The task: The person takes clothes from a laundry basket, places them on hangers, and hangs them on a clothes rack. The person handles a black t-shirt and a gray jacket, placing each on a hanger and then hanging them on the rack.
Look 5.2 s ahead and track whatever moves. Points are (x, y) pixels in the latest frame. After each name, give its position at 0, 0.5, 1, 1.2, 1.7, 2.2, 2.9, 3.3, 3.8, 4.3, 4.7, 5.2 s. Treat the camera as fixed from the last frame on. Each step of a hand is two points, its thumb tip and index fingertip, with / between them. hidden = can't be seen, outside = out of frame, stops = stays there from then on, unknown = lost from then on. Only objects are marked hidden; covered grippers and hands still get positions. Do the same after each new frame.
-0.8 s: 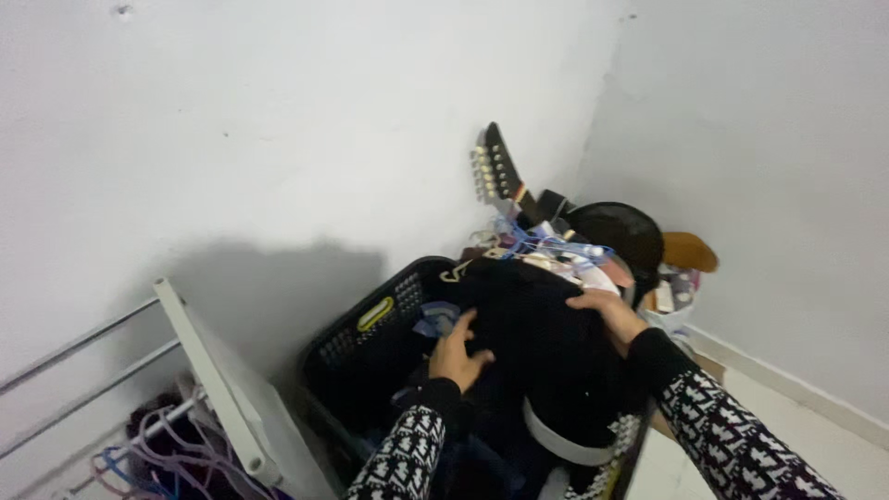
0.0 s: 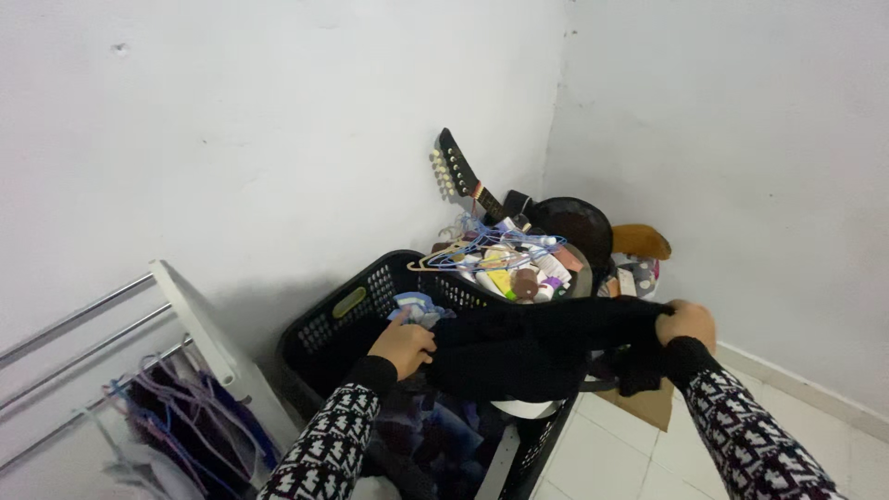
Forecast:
black garment: (525, 347) (492, 355) (525, 347) (537, 357) (515, 326) (528, 324) (519, 335) (529, 323) (546, 354) (528, 347) (531, 366) (552, 381)
left hand: (430, 358)/(431, 352) (427, 356)/(430, 350) (538, 361)/(545, 311) (527, 323)/(526, 317) (466, 280)/(461, 274) (506, 303)/(478, 267) (501, 289)/(496, 286) (485, 297)/(481, 301) (460, 341)/(432, 323) (544, 404)/(547, 394) (479, 399)/(466, 353) (507, 372)/(490, 348)
right hand: (661, 318)/(664, 308) (534, 393)/(533, 335) (548, 338)/(554, 333) (562, 345)/(564, 338) (585, 314)/(589, 313) (563, 272)/(571, 283) (541, 333)/(548, 311) (578, 274)/(574, 271) (624, 316)/(634, 308) (516, 364)/(518, 327) (576, 360)/(566, 352) (632, 385)/(618, 382)

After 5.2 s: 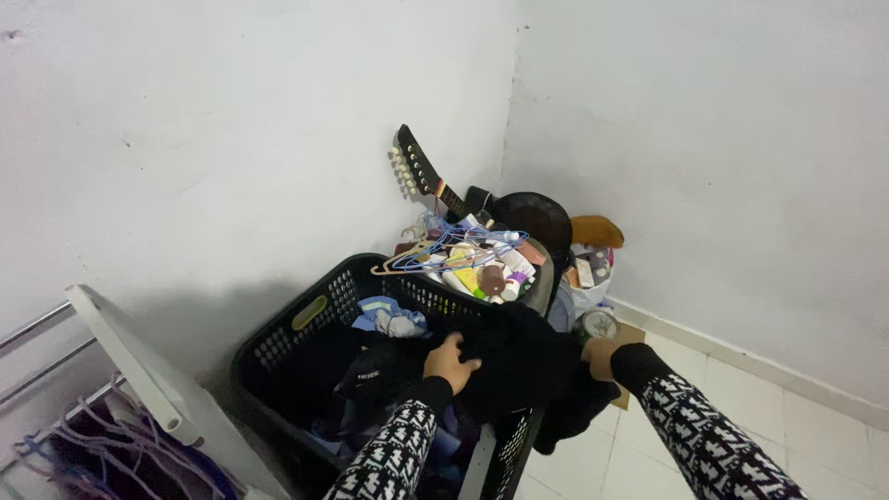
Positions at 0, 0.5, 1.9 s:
black garment: (525, 367) (518, 330) (674, 422)
left hand: (480, 361)/(464, 338) (511, 252)/(512, 261) (583, 362)/(572, 332)
right hand: (601, 365)/(588, 363) (510, 362)/(552, 287) (803, 334)/(798, 317)

